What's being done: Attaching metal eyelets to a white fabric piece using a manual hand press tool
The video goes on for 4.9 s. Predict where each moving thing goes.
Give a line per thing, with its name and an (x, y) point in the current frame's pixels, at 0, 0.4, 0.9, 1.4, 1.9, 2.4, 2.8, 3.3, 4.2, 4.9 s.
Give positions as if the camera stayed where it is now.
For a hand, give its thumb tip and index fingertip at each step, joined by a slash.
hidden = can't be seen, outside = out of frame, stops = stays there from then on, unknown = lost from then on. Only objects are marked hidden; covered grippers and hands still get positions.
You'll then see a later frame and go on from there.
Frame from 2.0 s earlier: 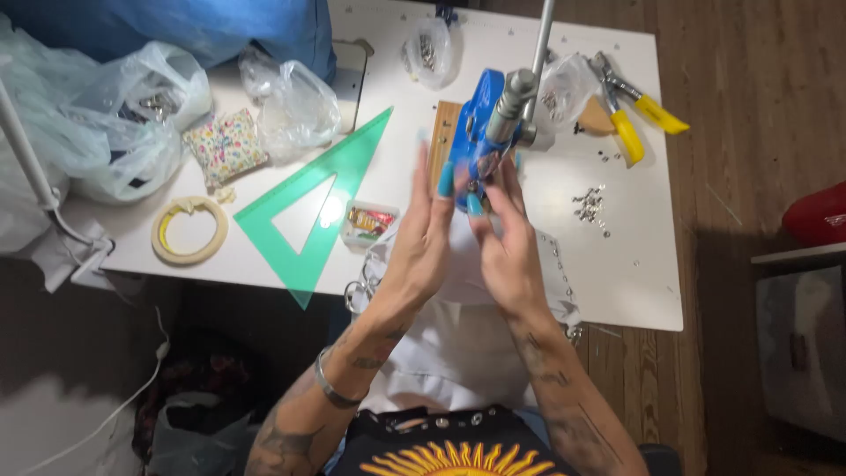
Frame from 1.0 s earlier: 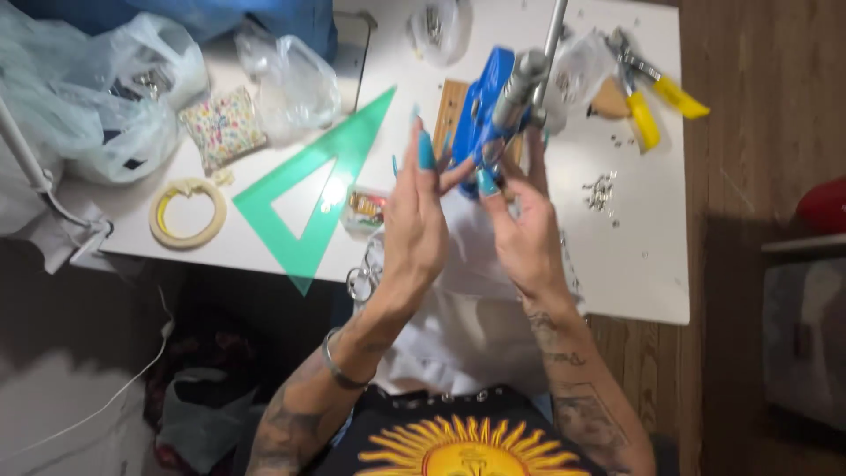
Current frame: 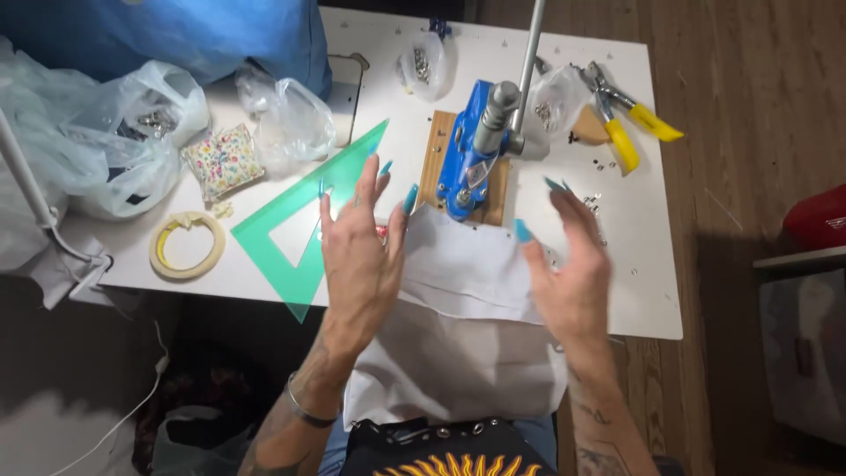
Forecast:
white fabric piece: (460, 315) (468, 329) (497, 426) (505, 371) (471, 351) (449, 350) (446, 346) (461, 296) (457, 261) (458, 279)
small metal eyelet: hidden hidden hidden hidden (500, 189) (455, 197) (463, 195) (463, 195) hidden hidden
left hand: (404, 203)/(374, 151) (427, 249)/(420, 233) (421, 373)/(419, 350) (436, 320)/(427, 329) (426, 315)/(413, 332) (412, 320)/(403, 329) (412, 314)/(398, 325) (442, 214)/(430, 240) (431, 176)/(431, 197) (435, 186)/(433, 201)
right hand: (517, 229)/(545, 190) (522, 271)/(538, 252) (523, 352)/(527, 341) (598, 237)/(626, 234) (510, 196)/(514, 189) (458, 191)/(457, 178) (531, 197)/(533, 176) (487, 216)/(484, 239) (479, 182)/(484, 203) (484, 191)/(486, 205)

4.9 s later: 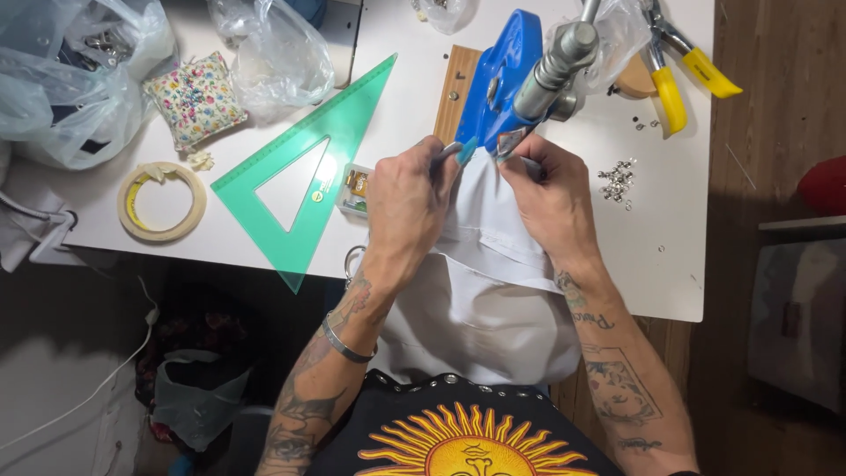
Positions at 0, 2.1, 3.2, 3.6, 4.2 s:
white fabric piece: (478, 275) (488, 295) (484, 283) (488, 278) (485, 251)
metal lever of the blue hand press: (590, 11) (655, 124) hidden (616, 44) (599, 17)
left hand: (452, 152)/(448, 169) (474, 179)/(480, 187) (481, 177)/(484, 170) (487, 179)/(475, 140) (443, 140)/(439, 159)
right hand: (507, 158)/(508, 174) outside unknown

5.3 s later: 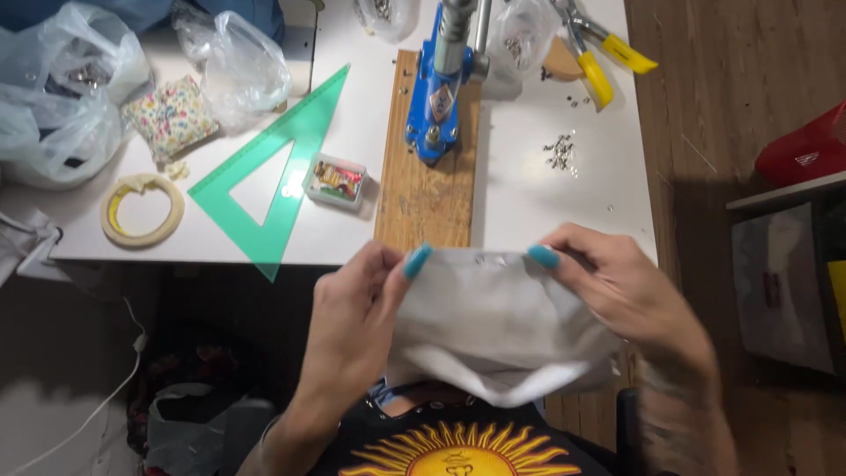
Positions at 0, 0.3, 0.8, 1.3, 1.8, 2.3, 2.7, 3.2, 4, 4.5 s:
white fabric piece: (489, 324) (487, 314) (491, 281) (498, 285) (488, 280) (487, 289) (480, 288) (476, 294) (470, 288) (469, 251)
left hand: (416, 263)/(405, 285) (417, 245)/(407, 261) (409, 222)/(409, 220) (424, 232)/(423, 234) (411, 233)/(414, 241) (410, 240)/(411, 242) (407, 240)/(409, 245) (407, 240)/(410, 244) (417, 232)/(422, 229) (412, 150)/(418, 176)
right hand: (539, 258)/(530, 272) (531, 247)/(520, 247) (605, 183)/(619, 184) (550, 159)/(571, 149) (556, 158)/(570, 156) (542, 162)/(565, 144) (546, 147)/(552, 150) (479, 135)/(477, 128) (489, 157)/(482, 133) (471, 145)/(469, 170)

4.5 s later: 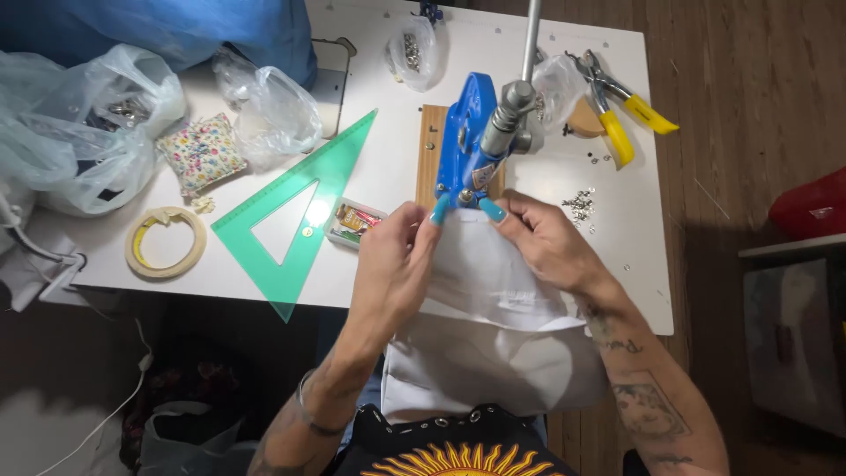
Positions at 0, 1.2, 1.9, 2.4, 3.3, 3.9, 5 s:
white fabric piece: (486, 315) (472, 293) (471, 296) (483, 308) (489, 300) stops
left hand: (437, 214)/(440, 236) (432, 178)/(441, 207) (437, 189)/(440, 219) (442, 195)/(445, 213) stops
right hand: (493, 208)/(489, 230) (482, 184)/(491, 205) (480, 188)/(484, 206) (544, 193)/(549, 173) (641, 284)/(643, 246) (619, 301)/(621, 268) (643, 279)/(637, 247)

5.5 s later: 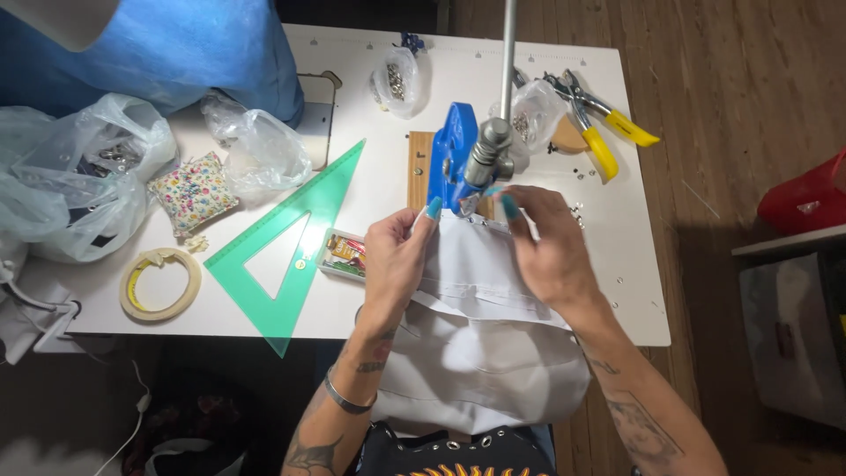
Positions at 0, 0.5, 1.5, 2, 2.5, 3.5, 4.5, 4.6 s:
white fabric piece: (473, 321) (474, 328) (468, 324) (462, 334) (479, 323) (483, 302) (493, 437) (492, 432)
metal lever of the blue hand press: (509, 59) (509, 42) (496, 254) (492, 288) (500, 152) (506, 61) stops
left hand: (432, 214)/(436, 236) (429, 208)/(406, 250) (425, 213)/(418, 249) (427, 211)/(418, 251) (428, 217)/(434, 238) (426, 207)/(432, 234) (467, 407)/(455, 396) (455, 397)/(444, 388)
right hand: (505, 208)/(498, 194) outside (704, 390)/(602, 372) outside/(552, 422) unknown

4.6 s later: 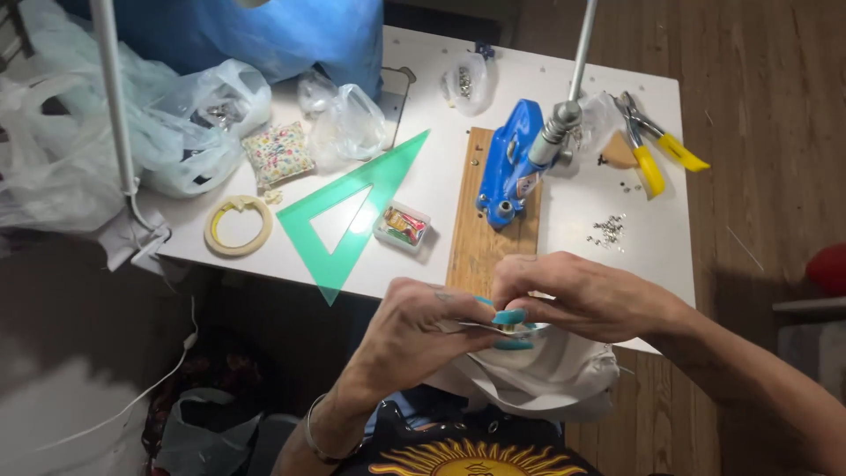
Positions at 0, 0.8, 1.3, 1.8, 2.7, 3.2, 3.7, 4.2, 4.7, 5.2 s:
white fabric piece: (535, 368) (538, 363) (531, 359) (502, 360) (511, 372) (516, 377) (524, 351) (512, 343) (511, 339) (507, 330)
round metal press die: hidden hidden (670, 193) (521, 210) (509, 210) stops
left hand: (505, 336)/(496, 327) (505, 340)/(500, 331) (490, 365)/(483, 345) (454, 363)/(439, 359) (469, 358)/(462, 358) (462, 295)/(453, 319) (461, 283)/(450, 305) (452, 281)/(444, 299) (452, 278)/(441, 298) (459, 269)/(458, 281)
right hand: (517, 306)/(504, 315) (523, 314)/(506, 320) (666, 206)/(658, 184) (531, 217)/(531, 198) (541, 315)/(510, 289) (548, 317)/(556, 333) (598, 240)/(620, 229) (556, 226)/(568, 215) (515, 200)/(526, 189) (548, 225)/(544, 205)

